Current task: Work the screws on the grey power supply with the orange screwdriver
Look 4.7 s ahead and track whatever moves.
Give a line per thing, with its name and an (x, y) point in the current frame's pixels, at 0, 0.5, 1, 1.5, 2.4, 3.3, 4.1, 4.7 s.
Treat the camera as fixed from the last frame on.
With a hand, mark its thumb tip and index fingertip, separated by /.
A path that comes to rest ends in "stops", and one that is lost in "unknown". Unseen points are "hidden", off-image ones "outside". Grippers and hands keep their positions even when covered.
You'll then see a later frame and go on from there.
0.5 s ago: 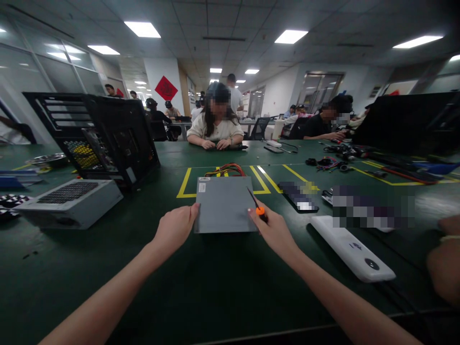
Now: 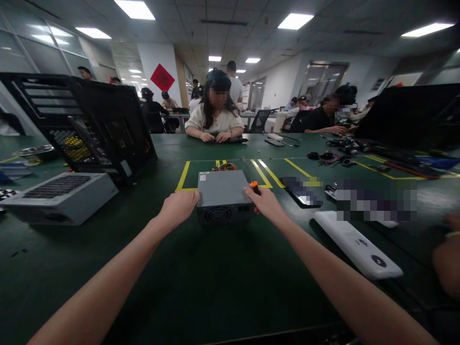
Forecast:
grey power supply with coloured cables: (224, 196) (219, 187) stops
orange and black screwdriver: (254, 187) (249, 180) (277, 192) (268, 197) (266, 184) (231, 276) (230, 279) (227, 272)
left hand: (195, 198)/(195, 201) (192, 185)/(189, 190) (238, 219)/(242, 217) (233, 216)/(240, 213) (225, 219)/(224, 220) (214, 220)/(218, 221) (216, 222)/(220, 227) (213, 218)/(222, 217)
right hand: (246, 189)/(247, 197) (241, 180)/(242, 187) (264, 189)/(259, 195) (255, 195)/(254, 201) (261, 198)/(263, 194) (232, 280)/(225, 287) (230, 286)/(227, 290) (229, 276)/(223, 279)

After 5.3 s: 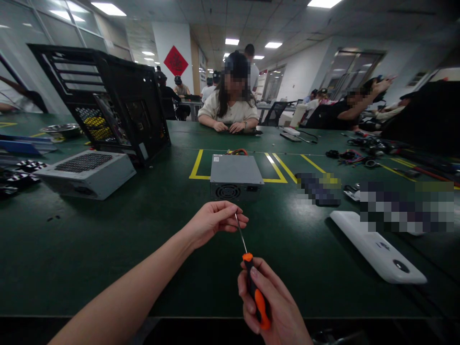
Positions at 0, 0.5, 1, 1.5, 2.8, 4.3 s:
orange and black screwdriver: (248, 261) (248, 261) (244, 259) (245, 259) (248, 252) (257, 215)
left hand: (236, 206)/(240, 212) (233, 203)/(241, 205) (231, 202)/(243, 204) (234, 205)/(242, 210) (233, 202)/(242, 203) (236, 186)/(238, 174)
right hand: (250, 265)/(243, 269) (251, 266)/(244, 265) (247, 265)/(241, 265) (248, 264)/(240, 263) (254, 255)/(245, 252) (260, 228)/(266, 219)

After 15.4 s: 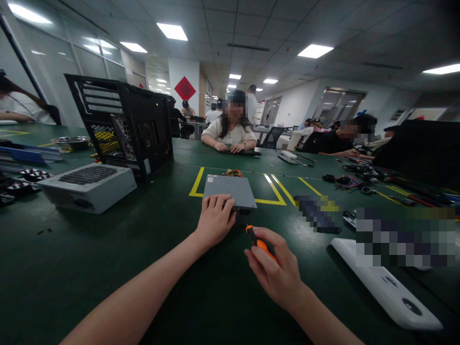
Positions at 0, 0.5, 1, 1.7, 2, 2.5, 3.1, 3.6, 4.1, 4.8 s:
orange and black screwdriver: (249, 229) (251, 229) (250, 230) (251, 231) (251, 231) (247, 237) stops
right hand: (254, 253)/(248, 250) (258, 251)/(252, 247) (256, 251)/(252, 250) (255, 253)/(248, 252) (255, 255)/(253, 252) (246, 269)/(246, 264) (246, 272)/(248, 264) (241, 278)/(244, 272) (244, 276)/(241, 259) (244, 277)/(246, 268)

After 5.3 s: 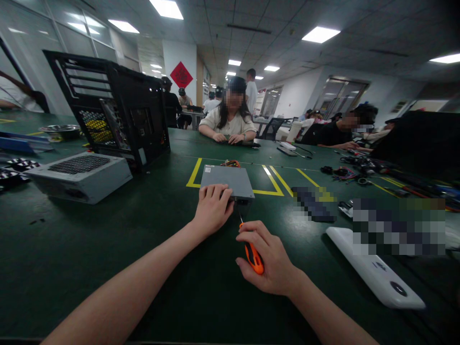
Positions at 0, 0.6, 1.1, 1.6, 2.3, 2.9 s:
orange and black screwdriver: (243, 227) (245, 226) (247, 225) (247, 225) (250, 223) (274, 234)
right hand: (241, 261)/(239, 243) (244, 259)/(246, 253) (249, 254)/(246, 249) (248, 254)/(248, 245) (257, 242)/(254, 231) (283, 254)/(280, 243)

